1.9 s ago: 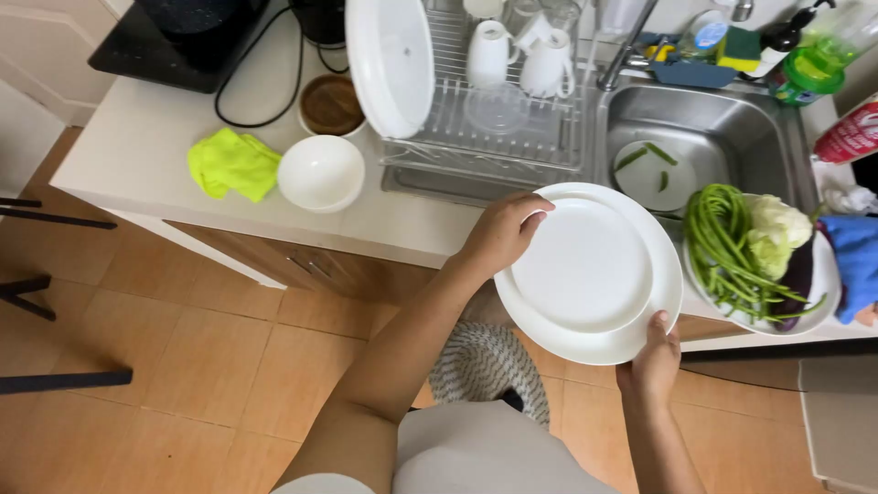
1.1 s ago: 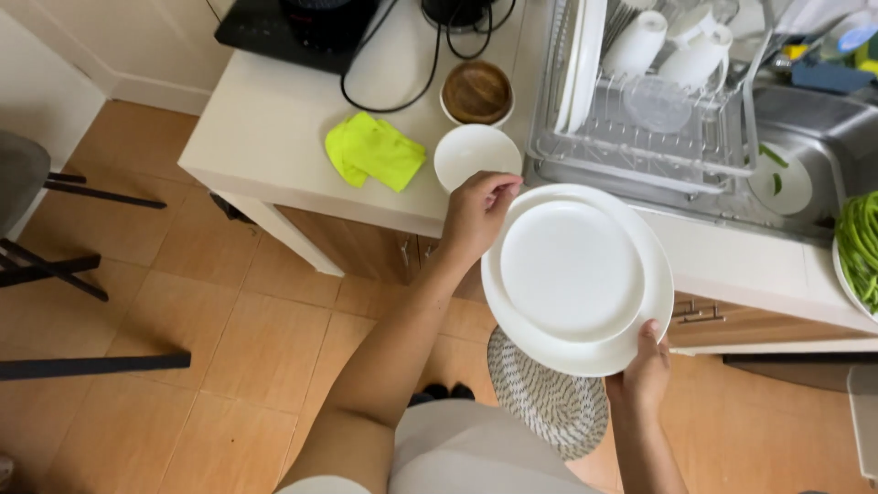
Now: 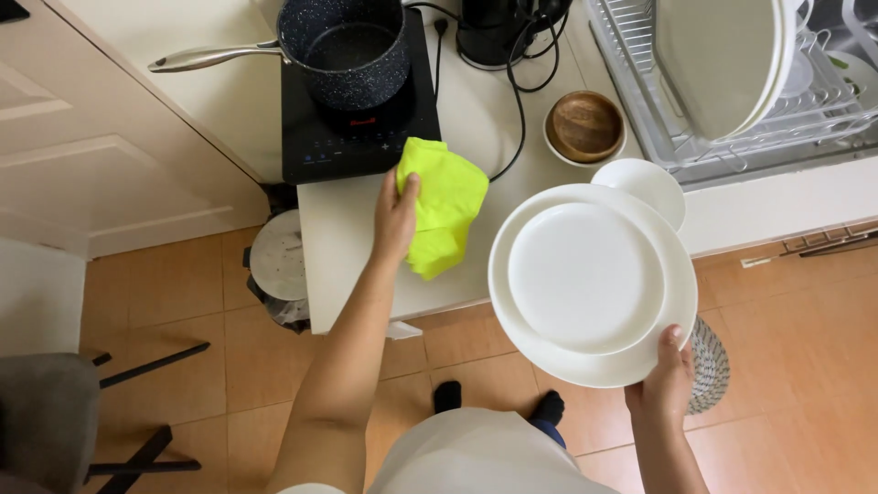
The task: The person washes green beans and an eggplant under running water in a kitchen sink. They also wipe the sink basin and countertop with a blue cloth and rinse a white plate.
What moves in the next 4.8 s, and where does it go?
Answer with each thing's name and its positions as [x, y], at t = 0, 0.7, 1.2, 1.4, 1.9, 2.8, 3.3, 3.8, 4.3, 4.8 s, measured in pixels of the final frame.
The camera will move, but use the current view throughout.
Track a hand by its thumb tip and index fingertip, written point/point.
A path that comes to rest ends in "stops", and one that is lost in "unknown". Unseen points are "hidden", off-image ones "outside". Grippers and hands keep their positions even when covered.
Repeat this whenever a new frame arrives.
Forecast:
stack of two white plates: [591, 284] [534, 265] [524, 253] [519, 250] [515, 251] [438, 222] [438, 222] hidden hidden hidden
neon yellow cloth: [442, 206] [373, 262] [373, 262] [373, 262] [373, 262] [373, 262] hidden hidden hidden hidden
left hand: [417, 176]/[415, 167] [448, 238]/[450, 242] [445, 236]/[445, 236] [442, 236]/[442, 231] [491, 232]/[485, 208] [851, 254]/[849, 245] outside outside outside/[871, 69] [815, 83]/[809, 74]
right hand: [675, 326]/[668, 309] [603, 286]/[596, 276] [587, 268]/[586, 266] [578, 266]/[582, 266] [614, 277]/[616, 261] [808, 263]/[792, 255] outside outside outside/[876, 59] [823, 106]/[798, 108]

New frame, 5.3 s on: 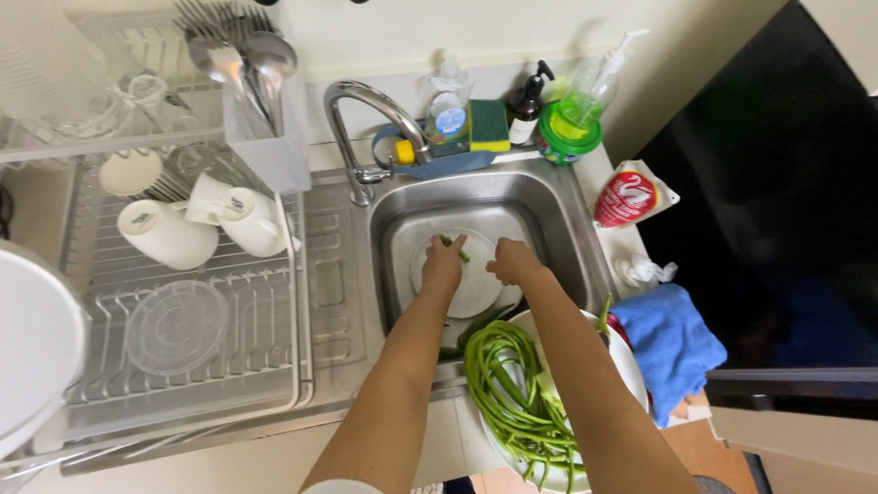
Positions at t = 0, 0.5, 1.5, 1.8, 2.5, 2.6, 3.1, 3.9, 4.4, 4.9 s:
bunch of green okra pods: [456, 250] [466, 257] [453, 246] [437, 245] [439, 213] [437, 212] [430, 207] [430, 201] [445, 180] [430, 185]
left hand: [449, 256]/[459, 236] [466, 254]/[467, 242] [399, 143]/[403, 142] [390, 143]/[395, 138] [436, 157]/[437, 156] [472, 167]/[466, 177] [428, 201]/[430, 198] [438, 203]/[442, 191] [446, 193]/[447, 170] [416, 194]/[419, 184]
right hand: [488, 267]/[500, 263] [476, 223]/[468, 236] [453, 216]/[447, 225] [436, 216]/[433, 217] [433, 195]/[434, 188] [438, 191]/[436, 191] [430, 185]/[427, 182] [438, 173]/[436, 165] [463, 173]/[463, 171] [437, 189]/[447, 159]

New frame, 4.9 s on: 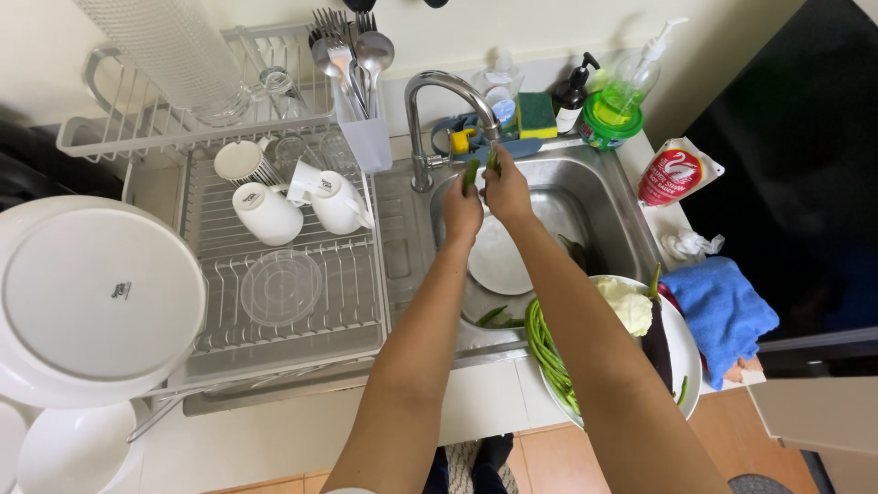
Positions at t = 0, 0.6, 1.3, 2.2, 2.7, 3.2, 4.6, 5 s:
small white plate: [505, 255] [505, 255] [505, 255] [505, 255] [505, 255] [505, 256] [522, 202] [522, 205]
bunch of green okra pods: [481, 170] [501, 167] [575, 246] [574, 343] stops
left hand: [469, 179]/[471, 171] [487, 167]/[493, 153] [560, 245]/[559, 225] [515, 269]/[521, 273] [494, 259]/[483, 256] [473, 267]/[466, 268] [464, 207]/[464, 195] [463, 204]/[463, 194]
right hand: [488, 173]/[496, 146] [493, 152]/[495, 151] [562, 238]/[563, 234] [590, 312]/[586, 311] [498, 215]/[498, 212] [477, 182]/[474, 180] [493, 197]/[516, 162] [494, 196]/[511, 165]

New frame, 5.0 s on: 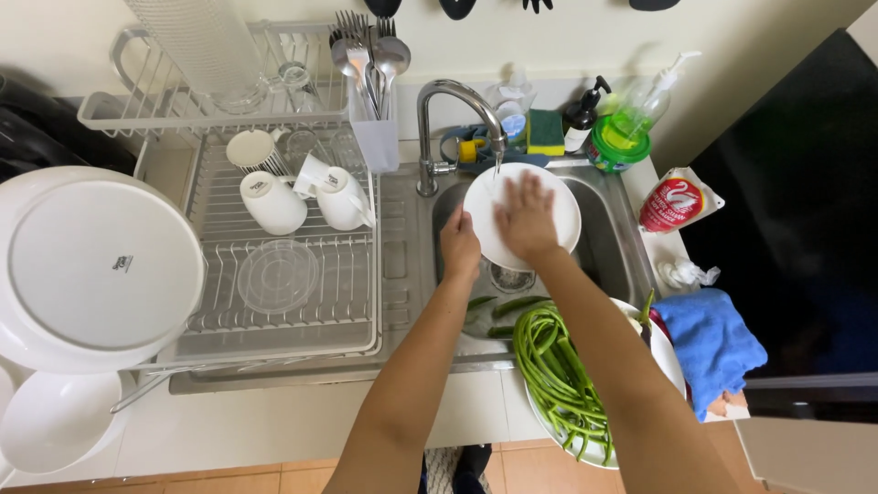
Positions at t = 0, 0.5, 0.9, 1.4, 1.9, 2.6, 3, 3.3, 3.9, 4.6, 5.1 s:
small white plate: [521, 217] [515, 224] [493, 222] [514, 212] [513, 224] [483, 251] [450, 303] [412, 364] [183, 460] outside outside
left hand: [466, 213]/[468, 203] [473, 200]/[475, 204] [454, 212]/[460, 216] [465, 167]/[460, 151] [477, 161]/[459, 143] [461, 218]/[469, 214] [384, 314]/[388, 277] [329, 380]/[342, 351] outside/[56, 461] outside outside
right hand: [497, 208]/[517, 180] [532, 224]/[529, 202] [497, 201]/[482, 174] [528, 204]/[539, 190] [521, 215]/[539, 203] [493, 291]/[499, 275] [508, 331]/[515, 308] [478, 392]/[481, 360] outside/[253, 465] outside outside

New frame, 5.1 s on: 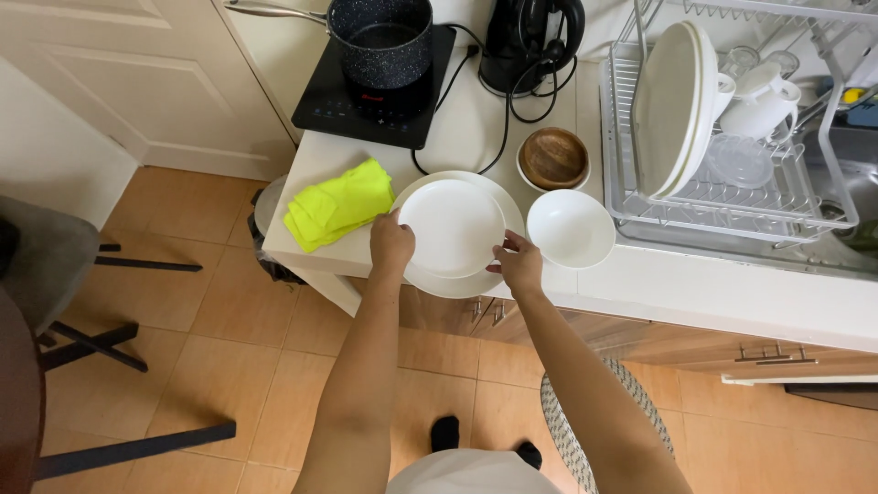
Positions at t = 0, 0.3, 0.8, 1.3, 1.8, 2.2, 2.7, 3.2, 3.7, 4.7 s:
bunch of green okra pods: outside outside outside outside outside outside outside outside [853, 242] outside
left hand: [401, 224]/[397, 208] [405, 225]/[401, 209] [453, 218]/[451, 201] [700, 286]/[701, 276] outside outside outside [877, 241]/[876, 231] [834, 240]/[827, 238] [860, 228]/[874, 216]
right hand: [495, 246]/[503, 230] [493, 249]/[502, 235] [512, 251]/[516, 239] [684, 285]/[676, 277] outside outside outside outside outside outside

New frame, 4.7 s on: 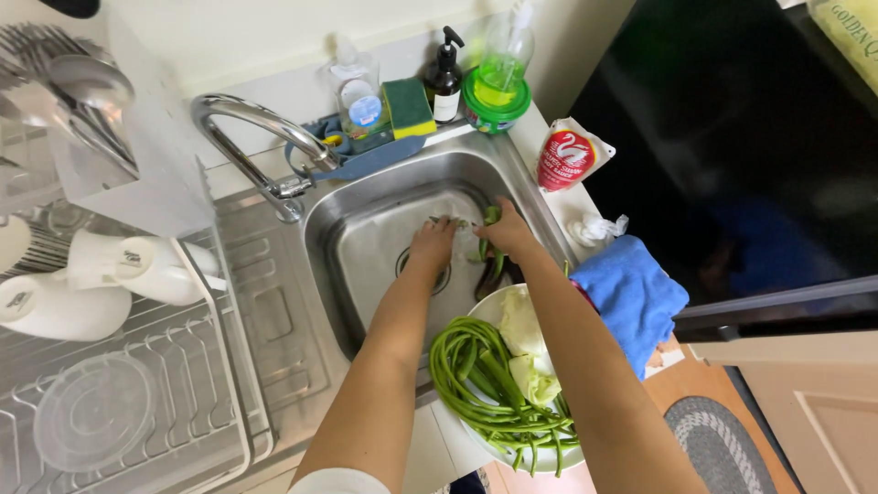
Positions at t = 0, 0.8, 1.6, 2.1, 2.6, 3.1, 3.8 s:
bunch of green okra pods: [483, 231] [410, 232] [373, 254] [369, 241] [387, 221] [369, 190] [384, 195]
left hand: [445, 245]/[455, 219] [391, 219]/[394, 217] [314, 159]/[314, 156] [311, 155]/[308, 145] [370, 157]/[368, 165] [344, 193]/[345, 180] [376, 200]/[375, 184]
right hand: [474, 230]/[493, 198] [396, 208]/[394, 211] [351, 237]/[361, 225] [349, 219]/[357, 213] [365, 202]/[368, 192] [356, 184]/[360, 167] [379, 199]/[379, 173]

